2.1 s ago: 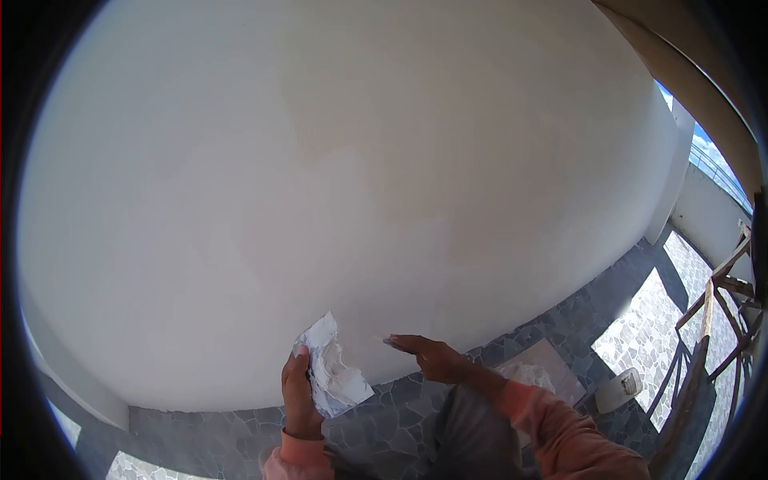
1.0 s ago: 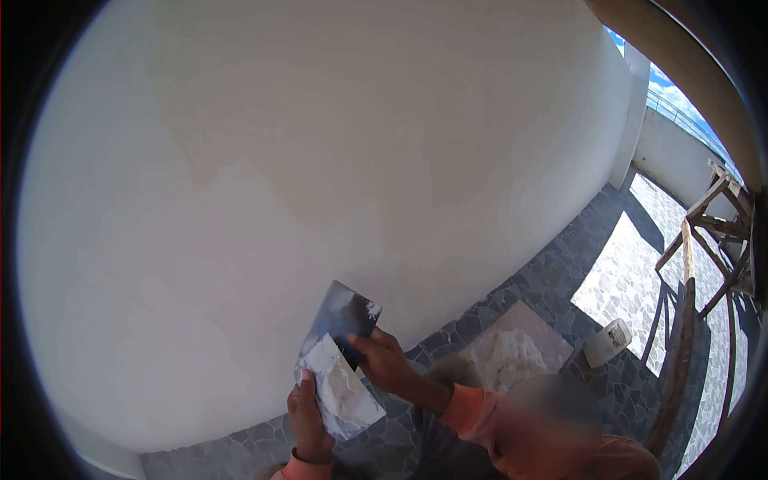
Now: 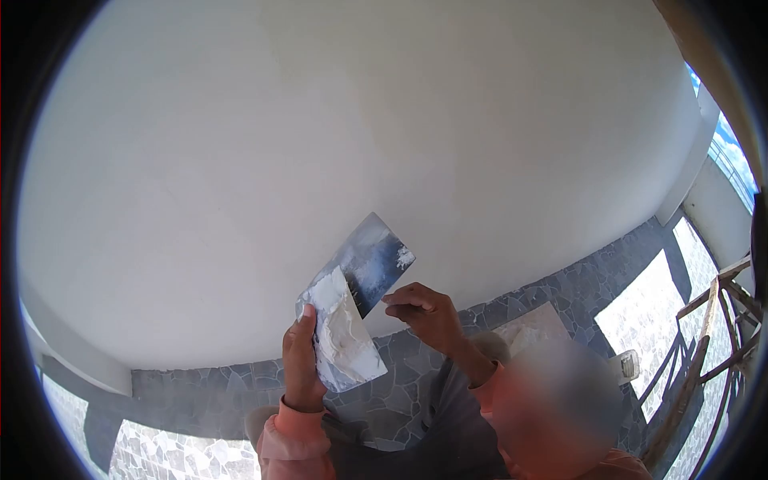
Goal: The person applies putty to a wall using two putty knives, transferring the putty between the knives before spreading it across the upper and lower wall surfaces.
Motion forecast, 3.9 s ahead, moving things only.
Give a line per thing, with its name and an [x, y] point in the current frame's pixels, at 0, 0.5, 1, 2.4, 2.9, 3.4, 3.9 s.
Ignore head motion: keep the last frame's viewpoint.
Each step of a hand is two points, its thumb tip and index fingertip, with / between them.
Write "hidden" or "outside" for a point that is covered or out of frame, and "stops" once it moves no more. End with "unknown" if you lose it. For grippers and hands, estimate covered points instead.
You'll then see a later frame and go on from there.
dark steel scraper blade: [364, 264] [363, 263] [361, 263] [361, 264] [360, 264] [386, 244] outside
right hand: [390, 311]/[387, 303] [375, 292]/[372, 284] [379, 305]/[391, 304] [377, 314]/[383, 310] [384, 291]/[364, 292] [405, 249]/[391, 235] outside

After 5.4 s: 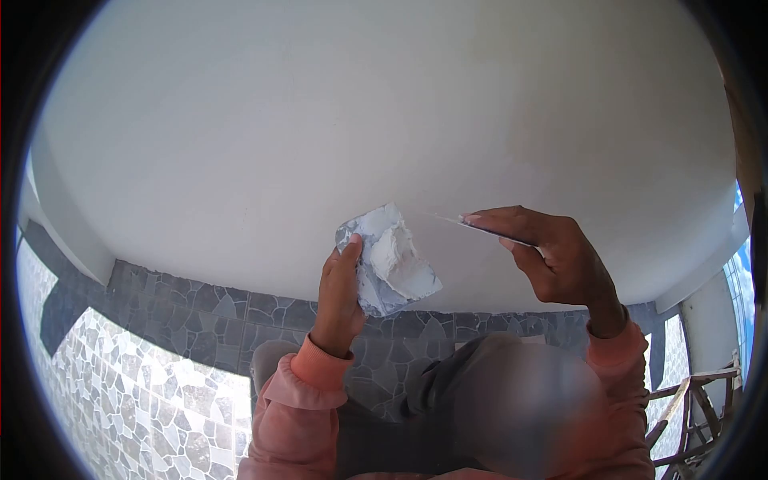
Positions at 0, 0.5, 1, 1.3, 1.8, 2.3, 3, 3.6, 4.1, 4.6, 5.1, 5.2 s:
dark steel scraper blade: [486, 230] [423, 277] [433, 289] [524, 119] outside [509, 14] outside [497, 88] [543, 1] [530, 91] [528, 35] [521, 74]
right hand: [510, 246]/[481, 220] [456, 286]/[422, 280] [477, 281]/[440, 286] [553, 132]/[533, 119] outside [532, 31]/[509, 3] outside [491, 101]/[480, 72] [563, 21]/outside [542, 102]/[532, 71] [534, 48]/[522, 18] [522, 87]/[514, 57]

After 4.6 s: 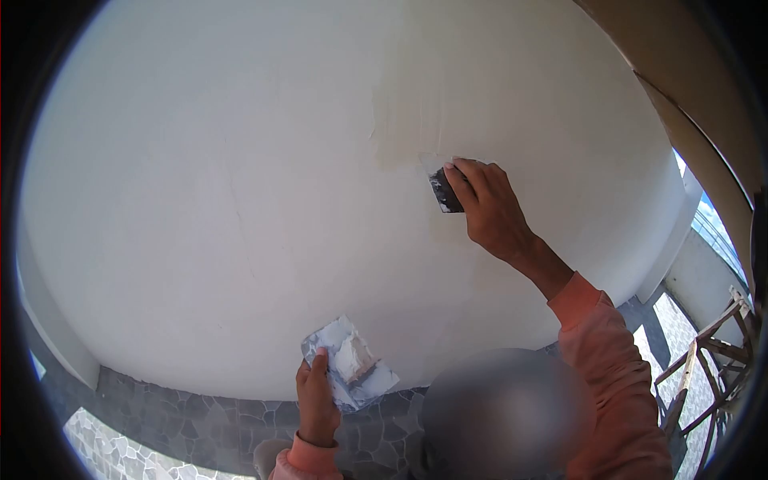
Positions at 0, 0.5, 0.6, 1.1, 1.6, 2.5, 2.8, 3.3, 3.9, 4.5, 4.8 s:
dark steel scraper blade: [452, 186] [442, 128] [442, 169] [496, 90] [464, 199] [471, 212] [522, 95] [473, 122] [476, 82] [486, 73] [497, 52]
right hand: [465, 193]/[451, 167] [450, 139]/[435, 112] [445, 181]/[432, 155] [513, 116]/[504, 87] [483, 202]/[468, 180] [480, 222]/[466, 199] [533, 125]/[529, 94] [489, 140]/[476, 113] [483, 94]/[474, 68] [494, 101]/[497, 85] [508, 81]/[501, 56]

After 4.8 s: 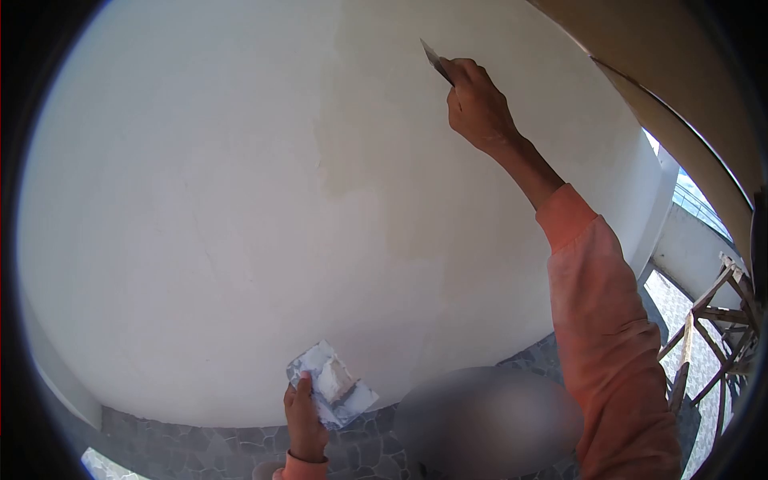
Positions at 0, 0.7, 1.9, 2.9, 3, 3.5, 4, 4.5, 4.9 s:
putty-covered steel scraper blade: [331, 385] [331, 384] [331, 384] [332, 385] [332, 385] [333, 385] [332, 382] [345, 393] [346, 391]
dark steel scraper blade: [439, 65] [438, 54] [374, 143] [442, 111] [469, 64] [396, 204] [356, 401] [395, 379] [409, 368]
right hand: [454, 92]/[444, 68] [457, 77]/[444, 54] [406, 140]/[375, 129] [468, 129]/[449, 103] [479, 90]/[471, 66] [419, 218]/[402, 199] [380, 407]/[343, 400] [411, 380]/[381, 374] [414, 354]/[406, 354]

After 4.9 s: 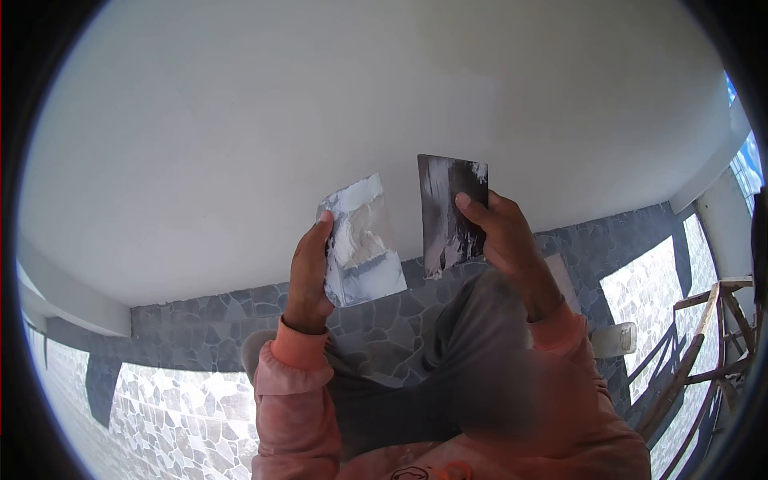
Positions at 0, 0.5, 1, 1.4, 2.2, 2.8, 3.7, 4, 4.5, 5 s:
putty-covered steel scraper blade: [362, 241] [383, 259] [390, 253] [374, 246] [340, 232] [348, 196] [356, 178] [373, 181] [374, 183] [395, 223]
dark steel scraper blade: [454, 215] [424, 195] [434, 193] [480, 164] [442, 213] [446, 228] [420, 238] [415, 235] [414, 237] [422, 236]
left hand: [329, 215]/[353, 210] [358, 227]/[383, 230] [361, 225]/[384, 225] [350, 225]/[371, 218] [325, 216]/[340, 206] [313, 169]/[331, 169] [332, 186]/[338, 176] [352, 198]/[354, 190] [353, 203]/[360, 194] [387, 244]/[387, 208]
right hand: [463, 195]/[450, 194] [438, 168]/[416, 187] [441, 173]/[427, 191] [477, 196]/[479, 173] [455, 238]/[448, 211] [459, 232]/[454, 221] [430, 244]/[427, 232] [425, 241]/[423, 225] [430, 239]/[421, 234] [438, 235]/[426, 222]

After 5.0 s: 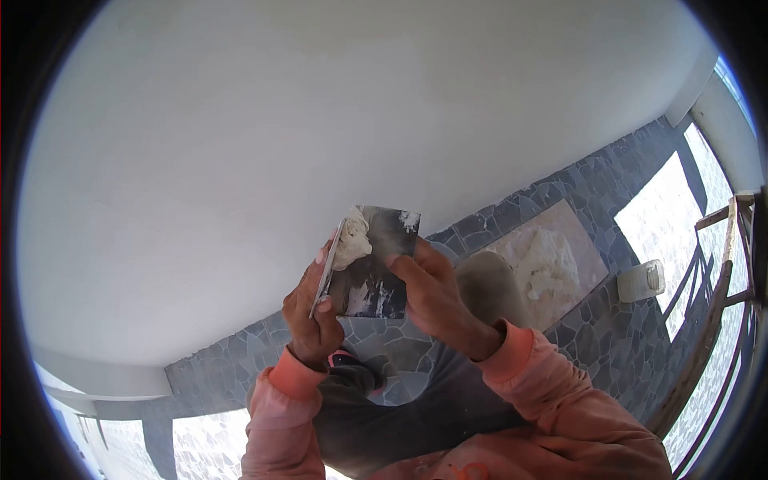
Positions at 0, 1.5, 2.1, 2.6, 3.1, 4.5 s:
putty-covered steel scraper blade: [328, 266] [337, 273] [351, 267] [347, 268] [320, 255] [321, 271]
dark steel scraper blade: [373, 262] [390, 275] [389, 262] [382, 270] [422, 207] [421, 211]
left hand: [323, 296]/[318, 249] [339, 318]/[340, 278] [344, 298]/[347, 274] [327, 296]/[345, 272] [303, 277]/[302, 248] [278, 259]/[298, 243]
right hand: [390, 256]/[375, 242] [390, 297]/[387, 248] [391, 292]/[385, 251] [413, 289]/[393, 241] [468, 221]/[442, 172] [456, 235]/[413, 212]

